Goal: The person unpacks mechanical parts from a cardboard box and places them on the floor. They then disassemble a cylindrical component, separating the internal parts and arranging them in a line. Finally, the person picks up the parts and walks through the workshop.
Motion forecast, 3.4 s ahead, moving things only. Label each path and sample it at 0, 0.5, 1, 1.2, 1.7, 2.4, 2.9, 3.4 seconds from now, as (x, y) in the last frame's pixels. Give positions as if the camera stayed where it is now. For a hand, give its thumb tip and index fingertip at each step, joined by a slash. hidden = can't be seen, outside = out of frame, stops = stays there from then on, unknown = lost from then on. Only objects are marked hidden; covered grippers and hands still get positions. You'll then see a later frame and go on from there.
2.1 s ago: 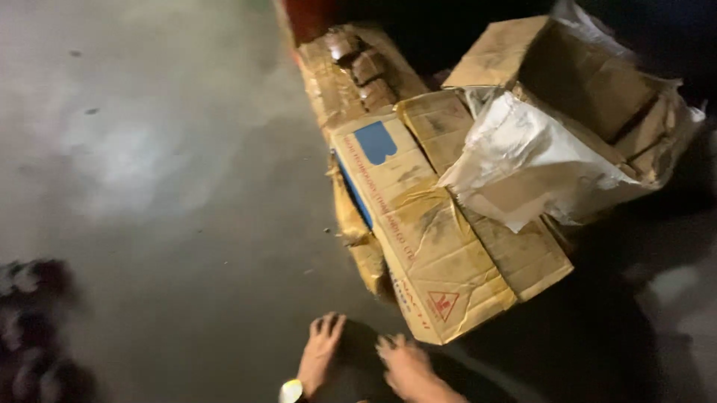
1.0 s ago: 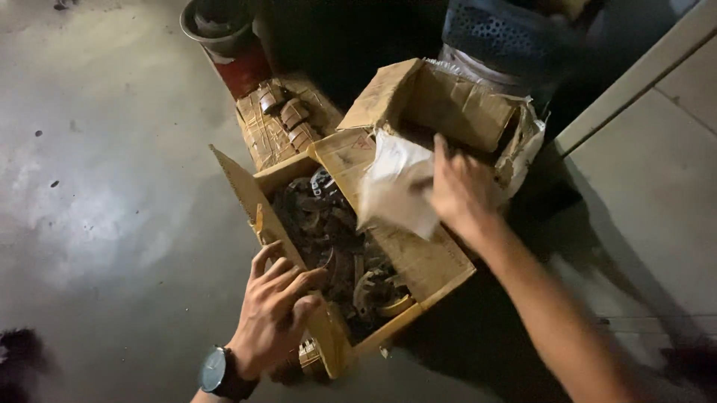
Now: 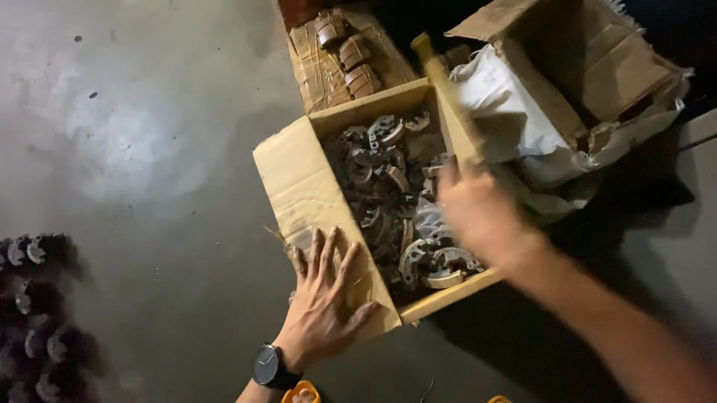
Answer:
printed cardboard box of clutch shoes: (392, 207) (406, 202) (406, 204) (406, 205) (407, 208) (406, 207) (428, 213) (425, 211)
bunch of silver clutch shoes: hidden hidden (402, 173) (409, 164) (408, 131) (408, 113) (635, 222) (464, 339)
left hand: (378, 307)/(351, 242) (369, 297)/(354, 247) (372, 294)/(355, 249) (373, 294)/(355, 248) (373, 297)/(354, 251) (371, 298)/(353, 252) (367, 252)/(363, 222) (319, 298)/(288, 282)
right hand: (458, 190)/(447, 181) (492, 147)/(501, 137) (417, 161)/(434, 142) (400, 184)/(414, 161) (409, 134)/(395, 120) (405, 152)/(412, 117) (635, 222)/(611, 206) (460, 356)/(438, 322)

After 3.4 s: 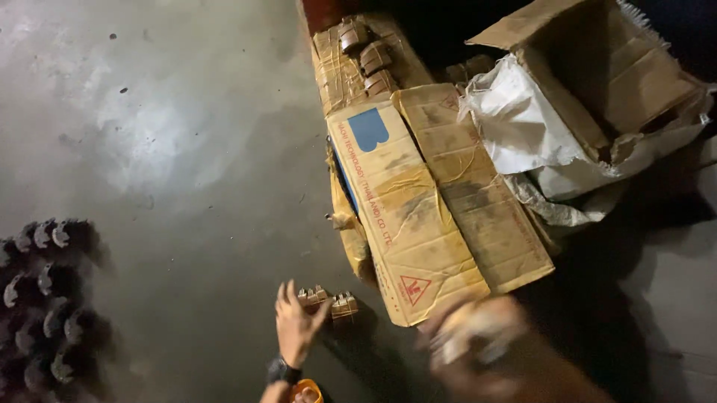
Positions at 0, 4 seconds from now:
bunch of silver clutch shoes: (470, 334) outside
bundle of brown-lined clutch shoes: (344, 307) outside
bundle of brown-lined clutch shoes: (314, 299) outside
left hand: (327, 294)/(297, 275) outside
right hand: (465, 350)/(445, 317) outside

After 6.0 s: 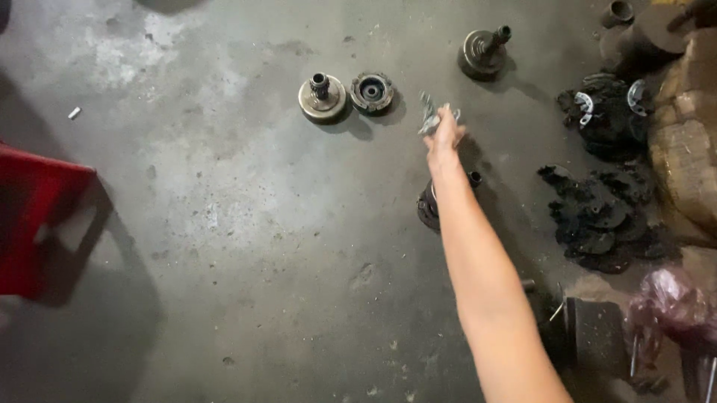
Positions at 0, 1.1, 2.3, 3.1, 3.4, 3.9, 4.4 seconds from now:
bunch of silver clutch shoes: (435, 116) (450, 93) stops
bundle of brown-lined clutch shoes: hidden (427, 322) (404, 383) (394, 398) (386, 389) (390, 380) (390, 380)
bundle of brown-lined clutch shoes: hidden (320, 347) (329, 350) (329, 350) (329, 350) (329, 350) (335, 343)
left hand: (303, 395)/(309, 380) (371, 343)/(344, 317) outside/(404, 382) outside/(394, 398) outside/(384, 389) (337, 358)/(333, 339) (339, 357)/(320, 323)
right hand: (428, 126)/(427, 125) (434, 335)/(436, 316) (417, 398)/(413, 368) (430, 386)/(426, 375) (499, 334)/(491, 332) outside (437, 347)/(428, 342)

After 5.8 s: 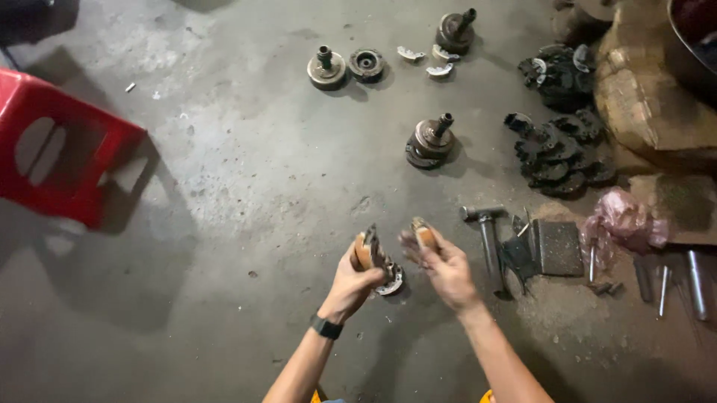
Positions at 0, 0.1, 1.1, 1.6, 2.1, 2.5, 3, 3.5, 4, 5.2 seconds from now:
bundle of brown-lined clutch shoes: (389, 278) (389, 278) (389, 278) (389, 278) (377, 273) (327, 231) stops
bundle of brown-lined clutch shoes: (381, 245) (389, 246) (341, 273) (323, 284) (329, 266) (294, 208) (297, 222) stops
metal clutch drum with shaft: (434, 137) (434, 137) (434, 137) (434, 137) (434, 137) (434, 137) (433, 140) (417, 187) (428, 167) (428, 167)
dark round clutch hub assembly: (425, 156) (425, 156) (425, 156) (425, 156) (425, 156) (425, 156) (425, 156) (403, 212) (394, 241) (396, 264)
slim metal prying tool: (523, 229) (523, 229) (523, 229) (523, 229) (523, 229) (523, 229) (523, 229) (523, 229) hidden (413, 264)
left hand: (383, 275)/(385, 250) (400, 264)/(388, 240) unknown
right hand: (424, 253)/(407, 235) (410, 249)/(413, 223) (676, 209)/(675, 211) (586, 211)/(588, 213) (381, 284)/(391, 278) (361, 249)/(362, 222) (427, 125)/(458, 118) (417, 170)/(427, 167) (493, 198)/(509, 185) (413, 269)/(410, 255)

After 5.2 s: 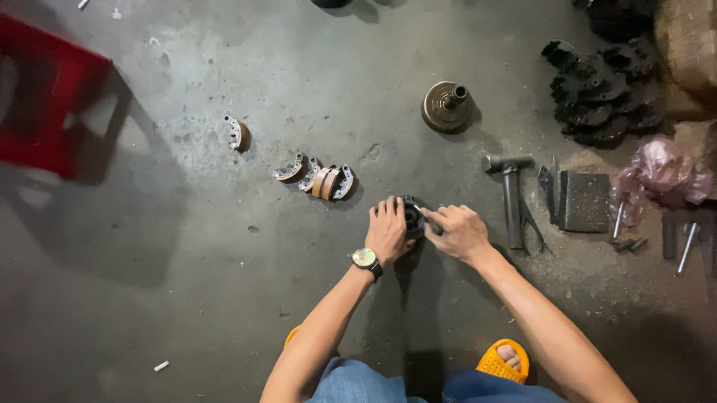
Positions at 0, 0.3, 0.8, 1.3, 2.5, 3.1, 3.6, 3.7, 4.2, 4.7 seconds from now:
slim metal prying tool: (429, 219) (427, 217) (439, 200) (427, 213) (435, 209) (448, 205) (438, 213) (436, 212) (441, 206) (439, 193)
left hand: (411, 245)/(398, 198) (412, 240)/(398, 197) (407, 202)/(401, 192) (405, 204)/(403, 195) (415, 202)/(410, 197) (408, 246)/(430, 199) (412, 239)/(396, 193) (412, 240)/(396, 193) (415, 237)/(397, 192) (410, 201)/(403, 192)
right hand: (428, 224)/(424, 209) (421, 217)/(417, 204) (427, 215)/(418, 203) (422, 205)/(417, 210) (445, 206)/(445, 206) (445, 208)/(447, 201) (429, 215)/(425, 201) (426, 213)/(422, 200) (424, 211)/(419, 196) (430, 208)/(419, 202)

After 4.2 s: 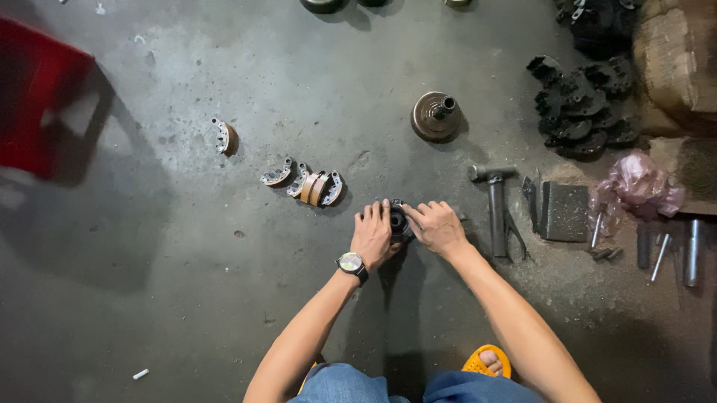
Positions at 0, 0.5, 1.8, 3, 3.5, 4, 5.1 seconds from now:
slim metal prying tool: (426, 215) (425, 202) hidden (434, 212) (440, 220) (436, 210) (439, 193)
left hand: (400, 244)/(383, 199) (396, 208)/(390, 199) (398, 213)/(397, 204) (401, 244)/(417, 200) (393, 247)/(384, 199) (408, 229)/(386, 200) (397, 218)/(402, 210)
right hand: (409, 218)/(405, 204) (415, 216)/(405, 209) (431, 213)/(431, 213) (437, 215)/(436, 212) (415, 221)/(413, 209) (418, 220)/(412, 208) (427, 202)/(440, 187)

